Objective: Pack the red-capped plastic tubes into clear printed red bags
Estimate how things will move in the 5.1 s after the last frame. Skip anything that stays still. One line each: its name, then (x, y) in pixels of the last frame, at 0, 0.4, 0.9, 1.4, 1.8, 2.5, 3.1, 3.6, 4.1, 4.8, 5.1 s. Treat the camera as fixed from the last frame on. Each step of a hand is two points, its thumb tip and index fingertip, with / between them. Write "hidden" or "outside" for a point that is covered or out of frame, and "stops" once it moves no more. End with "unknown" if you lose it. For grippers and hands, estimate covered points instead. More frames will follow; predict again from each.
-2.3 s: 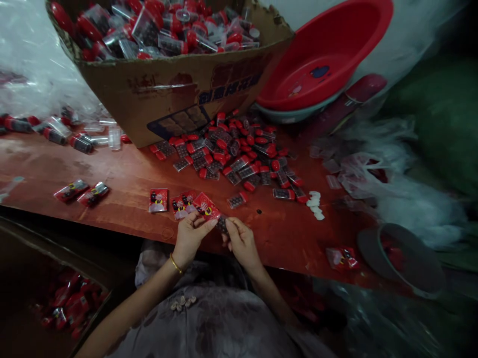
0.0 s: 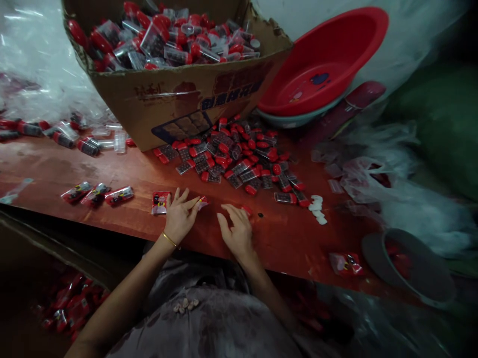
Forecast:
red printed bag: (200, 203) (206, 198) (219, 197) (216, 205) (217, 207) (211, 208) (217, 216) (213, 209) (219, 201) (213, 210) (215, 211)
red-capped plastic tube: (246, 211) (246, 211) (246, 211) (246, 211) (245, 215) (247, 229) (230, 232) (224, 224) (226, 219) (223, 222) (221, 221)
left hand: (198, 204)/(200, 198) (205, 202)/(197, 186) (208, 203)/(212, 195) (217, 207)/(211, 208) (215, 206)/(210, 212) (211, 203)/(208, 212) (218, 212)/(215, 220) (224, 218)/(219, 217) (225, 221)/(222, 215) (221, 215)/(220, 221) (221, 220)/(220, 231)
right hand: (219, 215)/(219, 207) (213, 201)/(212, 214) (229, 198)/(225, 211) (223, 211)/(217, 217) (239, 220)/(249, 209) (256, 226)/(244, 224) (232, 233)/(227, 230) (231, 223)/(226, 222) (234, 218)/(226, 220) (220, 226)/(220, 223) (210, 227)/(228, 226)

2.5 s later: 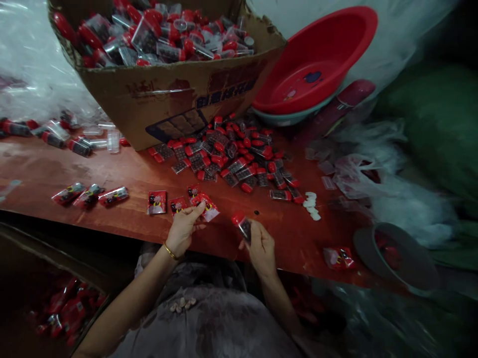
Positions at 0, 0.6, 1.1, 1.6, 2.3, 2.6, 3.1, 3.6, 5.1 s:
red printed bag: (206, 207) (211, 215) (208, 208) (214, 200) (208, 209) (209, 210) (103, 177) stops
red-capped plastic tube: (243, 227) (226, 231) (220, 222) (222, 216) (219, 220) (217, 218) hidden hidden hidden
red printed bag: (193, 193) (193, 193) (193, 193) (193, 193) (193, 193) (193, 193) (193, 193) (197, 197) (202, 206)
red-capped plastic tube: hidden hidden hidden hidden hidden hidden (227, 180) (230, 204) (235, 203)
left hand: (207, 202)/(204, 211) (214, 210)/(211, 218) (219, 216)/(215, 215) (221, 219)/(218, 213) (217, 213)/(216, 219) (217, 218)/(216, 229) (113, 181)/(122, 179) (198, 198)/(200, 193) (201, 200)/(202, 206)
right hand: (252, 224)/(240, 222) (229, 231)/(223, 228) (227, 221)/(222, 220) (230, 216)/(223, 218) (216, 224)/(216, 221) (207, 225)/(224, 224) (232, 189)/(232, 179) (231, 214)/(233, 205) (238, 210)/(236, 203)

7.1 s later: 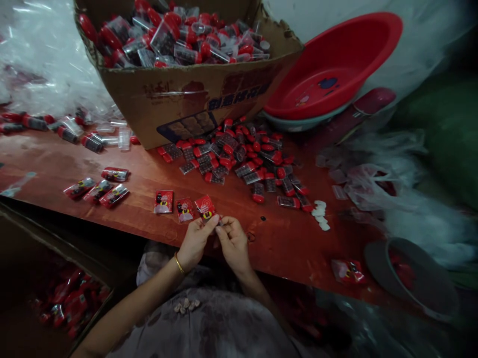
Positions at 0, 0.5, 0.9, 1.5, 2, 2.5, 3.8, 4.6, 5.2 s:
red printed bag: (206, 208) (130, 179) (116, 174) stops
red printed bag: (185, 210) (185, 210) (186, 212) (191, 211) (213, 203) (227, 196) (215, 214) (215, 216) (216, 221)
red-capped plastic tube: hidden (258, 192) (244, 211) (244, 213) (244, 213) hidden (245, 217) (239, 239) (230, 236)
left hand: (217, 214)/(220, 221) (133, 179)/(144, 180) (191, 209)/(192, 202) (194, 209)/(196, 204) (210, 206)/(210, 200) (202, 198)/(198, 196) (212, 210)/(207, 215) (213, 211)/(209, 217) (215, 216)/(211, 222)
right hand: (217, 226)/(219, 226) (249, 196)/(257, 186) (238, 221)/(243, 208) (219, 223)/(217, 214) (219, 209)/(217, 222) (230, 199)/(227, 210) (259, 219)/(241, 207) (250, 235)/(235, 232) (238, 225)/(228, 235)

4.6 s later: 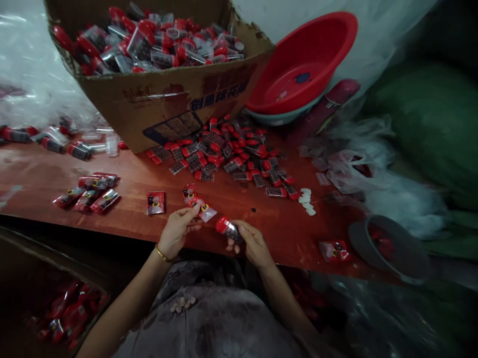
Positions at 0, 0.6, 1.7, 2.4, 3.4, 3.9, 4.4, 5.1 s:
red printed bag: (202, 209) (204, 214) (199, 207) (193, 197) (175, 196) (103, 169) (118, 165) (118, 165)
red-capped plastic tube: (229, 230) (220, 227) (219, 222) (207, 213) hidden hidden hidden hidden
red-capped plastic tube: hidden hidden hidden hidden hidden (257, 179) (233, 185) (236, 201)
left hand: (202, 206)/(200, 212) (204, 210)/(202, 216) (205, 211)/(204, 212) (205, 206)/(206, 207) (187, 205)/(184, 208) (121, 179)/(109, 183) (195, 200)/(195, 191) (196, 206)/(191, 193)
right hand: (239, 225)/(225, 224) (227, 217)/(219, 228) (222, 231)/(220, 212) (208, 219)/(209, 204) (211, 205)/(216, 194) (252, 183)/(263, 175) (232, 191)/(241, 180) (201, 203)/(198, 209)

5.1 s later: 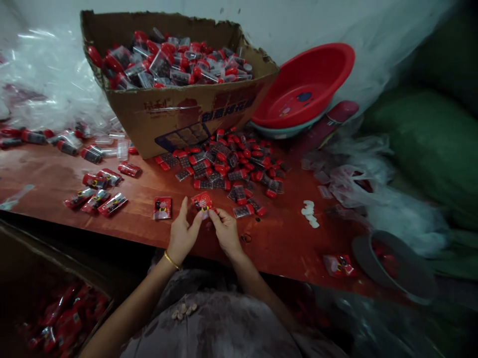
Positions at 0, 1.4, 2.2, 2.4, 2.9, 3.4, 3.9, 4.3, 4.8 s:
red printed bag: (202, 204) (206, 212) (208, 217) (206, 216) (206, 215) (209, 217) (211, 218) (200, 216) (201, 214)
red-capped plastic tube: (243, 210) (246, 220) (231, 232) (232, 229) (230, 229) (224, 235) (222, 231) stops
left hand: (204, 213)/(199, 200) (206, 212)/(205, 217) (207, 213)/(207, 220) (205, 212)/(206, 218) (204, 211)/(206, 219) (208, 213)/(208, 221) (215, 221)/(212, 220) (216, 224)/(211, 222) (213, 220)/(215, 221)
right hand: (209, 211)/(205, 216) (243, 225)/(245, 222) (238, 229)/(232, 231) (240, 227)/(233, 226) (237, 234)/(232, 225) (233, 234)/(226, 230) (231, 230)/(225, 229) (224, 228)/(220, 225) (218, 233)/(215, 228)

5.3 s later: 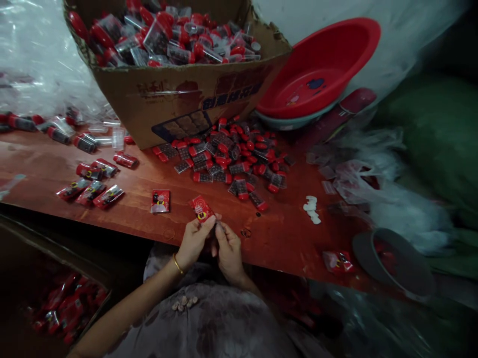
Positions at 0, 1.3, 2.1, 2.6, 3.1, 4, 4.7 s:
red printed bag: (202, 210) (112, 180) stops
red printed bag: (161, 202) (161, 202) (174, 195) (172, 194) (171, 194) (177, 189) (188, 179)
red-capped plastic tube: hidden (239, 189) (232, 207) (237, 210) stops
left hand: (215, 217)/(220, 219) (105, 174)/(125, 175) (176, 194)/(171, 184) (174, 192)/(173, 188) (169, 193)/(165, 197) (176, 189)/(168, 185) (188, 186)/(186, 188)
right hand: (216, 226)/(208, 225) (241, 196)/(241, 187) (228, 216)/(224, 210) (210, 220)/(204, 218) (175, 200)/(181, 194) (185, 185)/(185, 194) (195, 178)/(191, 191)

